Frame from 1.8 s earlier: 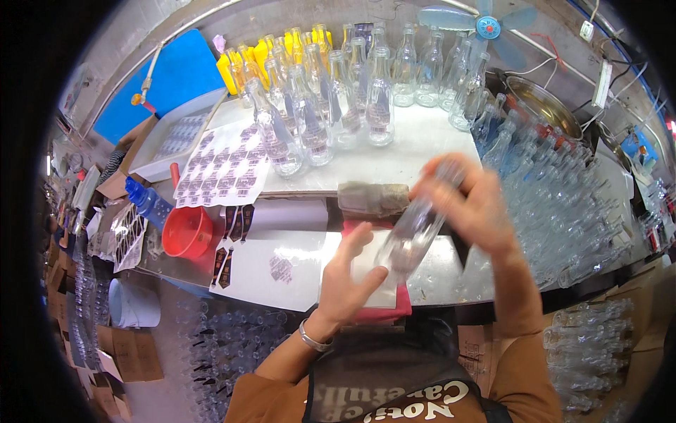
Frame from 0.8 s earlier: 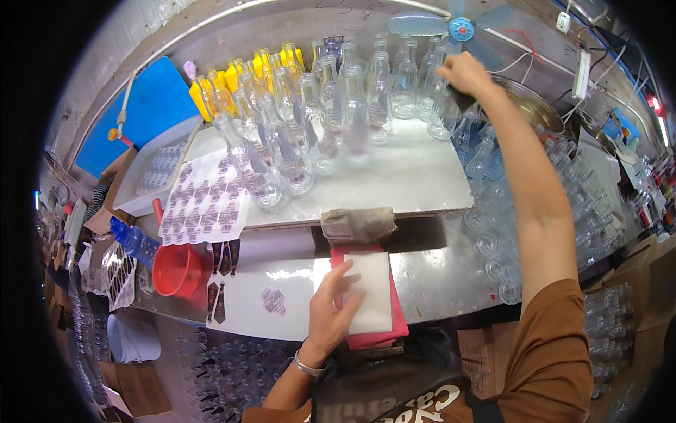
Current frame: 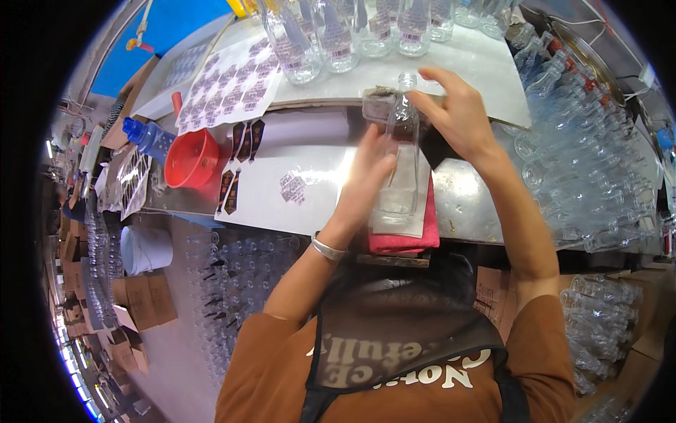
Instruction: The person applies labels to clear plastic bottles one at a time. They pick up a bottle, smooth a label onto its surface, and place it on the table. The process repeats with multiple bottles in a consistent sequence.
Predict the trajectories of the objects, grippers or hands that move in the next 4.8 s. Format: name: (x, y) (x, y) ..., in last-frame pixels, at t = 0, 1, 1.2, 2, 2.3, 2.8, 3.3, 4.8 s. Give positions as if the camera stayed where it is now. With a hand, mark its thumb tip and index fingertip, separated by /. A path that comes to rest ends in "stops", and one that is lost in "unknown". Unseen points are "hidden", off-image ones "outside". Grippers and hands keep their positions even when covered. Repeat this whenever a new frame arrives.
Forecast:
clear bottle: (400, 159) (406, 157) (406, 157) (406, 157) (406, 157) (407, 147) (407, 152) (407, 156)
black scraper card: hidden (454, 248) hidden hidden hidden hidden hidden (442, 229)
black tie-shaped label: (232, 195) (232, 195) (232, 195) (248, 211) (353, 135) (410, 157) (410, 167) (405, 165)
left hand: (392, 161)/(372, 128) (321, 240)/(307, 206) (301, 223)/(288, 192) (243, 226)/(244, 224) (333, 155)/(340, 147) (416, 199)/(410, 184) (414, 172)/(412, 126) (400, 180)/(384, 143)
right hand: (415, 96)/(425, 75) (449, 207)/(451, 179) (449, 206)/(448, 178) (425, 223)/(436, 173) (419, 222)/(429, 174) (423, 221)/(427, 175) (420, 191)/(427, 150) (426, 180)/(420, 164)

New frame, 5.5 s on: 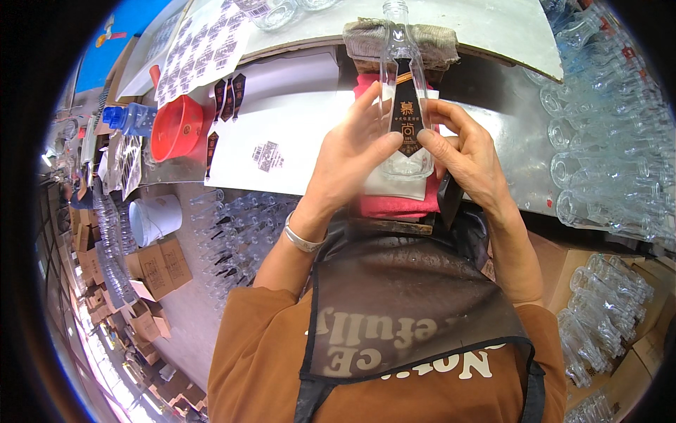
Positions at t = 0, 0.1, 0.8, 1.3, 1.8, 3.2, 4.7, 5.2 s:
black scraper card: (448, 198) (452, 186) (422, 26) (413, 166) (463, 132) (473, 117) hidden (420, 47)
left hand: (398, 135)/(379, 85) (398, 137)/(378, 85) (403, 141)/(376, 89) (366, 55)/(375, 69) (395, 45)/(391, 63) (405, 43)/(399, 75) (338, 64)/(365, 80) (348, 90)/(359, 88)
right hand: (423, 133)/(423, 110) (448, 111)/(437, 103) (428, 44)/(410, 19) (442, 172)/(431, 157) (465, 90)/(444, 94) (466, 48)/(437, 77) (394, 150)/(372, 147) (433, 69)/(423, 48)

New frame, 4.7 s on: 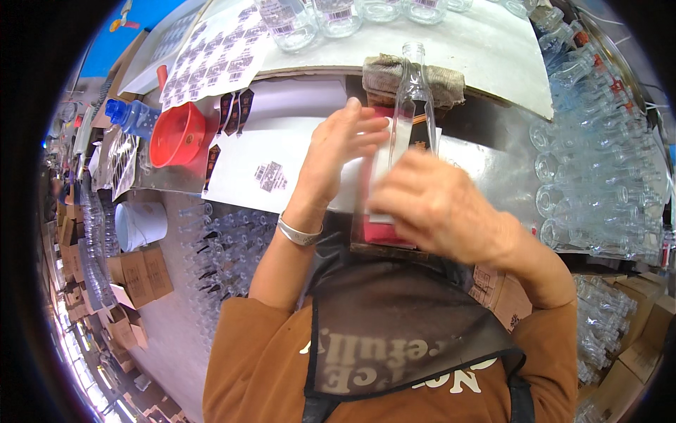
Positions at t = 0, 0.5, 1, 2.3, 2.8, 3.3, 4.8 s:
black scraper card: hidden (434, 89) (436, 200) (449, 85) (456, 144) (458, 200) hidden
black tie-shaped label: (419, 132) (419, 132) (422, 152) (428, 145) (422, 145) (422, 156) (410, 147)
clear barcode label: (270, 177) (270, 177) (270, 177) (270, 177) (270, 177) (270, 177) (282, 211)
left hand: (355, 96)/(374, 112) (362, 121)/(368, 119) (408, 194)/(381, 135) (425, 161)/(410, 96) (397, 213)/(370, 126) (411, 205)/(379, 123) (276, 198)/(277, 188)
right hand: (402, 182)/(385, 178) (442, 110)/(436, 90) (459, 204)/(450, 187) (458, 79)/(452, 58) (418, 184)/(396, 175) (474, 184)/(457, 183) (438, 209)/(443, 176)

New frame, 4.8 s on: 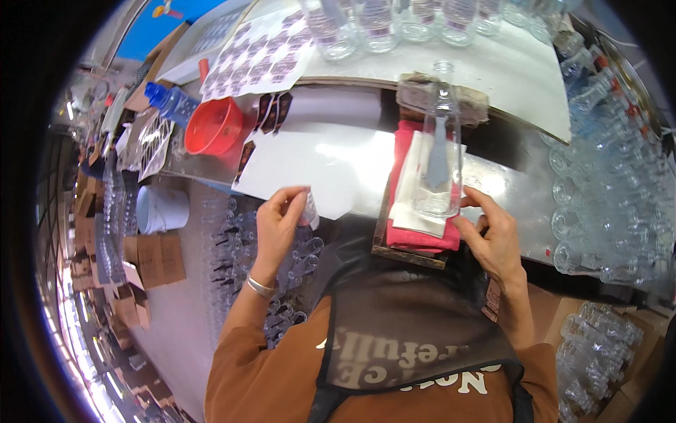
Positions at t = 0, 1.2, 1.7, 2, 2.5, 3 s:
black scraper card: hidden (467, 222) (464, 227) (464, 224) (467, 164) (438, 134)
clear barcode label: (309, 209) (441, 159) (438, 160) (437, 158) (438, 162) (440, 168)
left hand: (306, 196)/(308, 187) (431, 165)/(437, 126) (437, 173)/(442, 133) unknown
right hand: (458, 221)/(466, 190) (454, 177)/(456, 158) (447, 175)/(453, 153) (448, 174)/(454, 151) (480, 155)/(477, 133) (455, 116)/(443, 98)

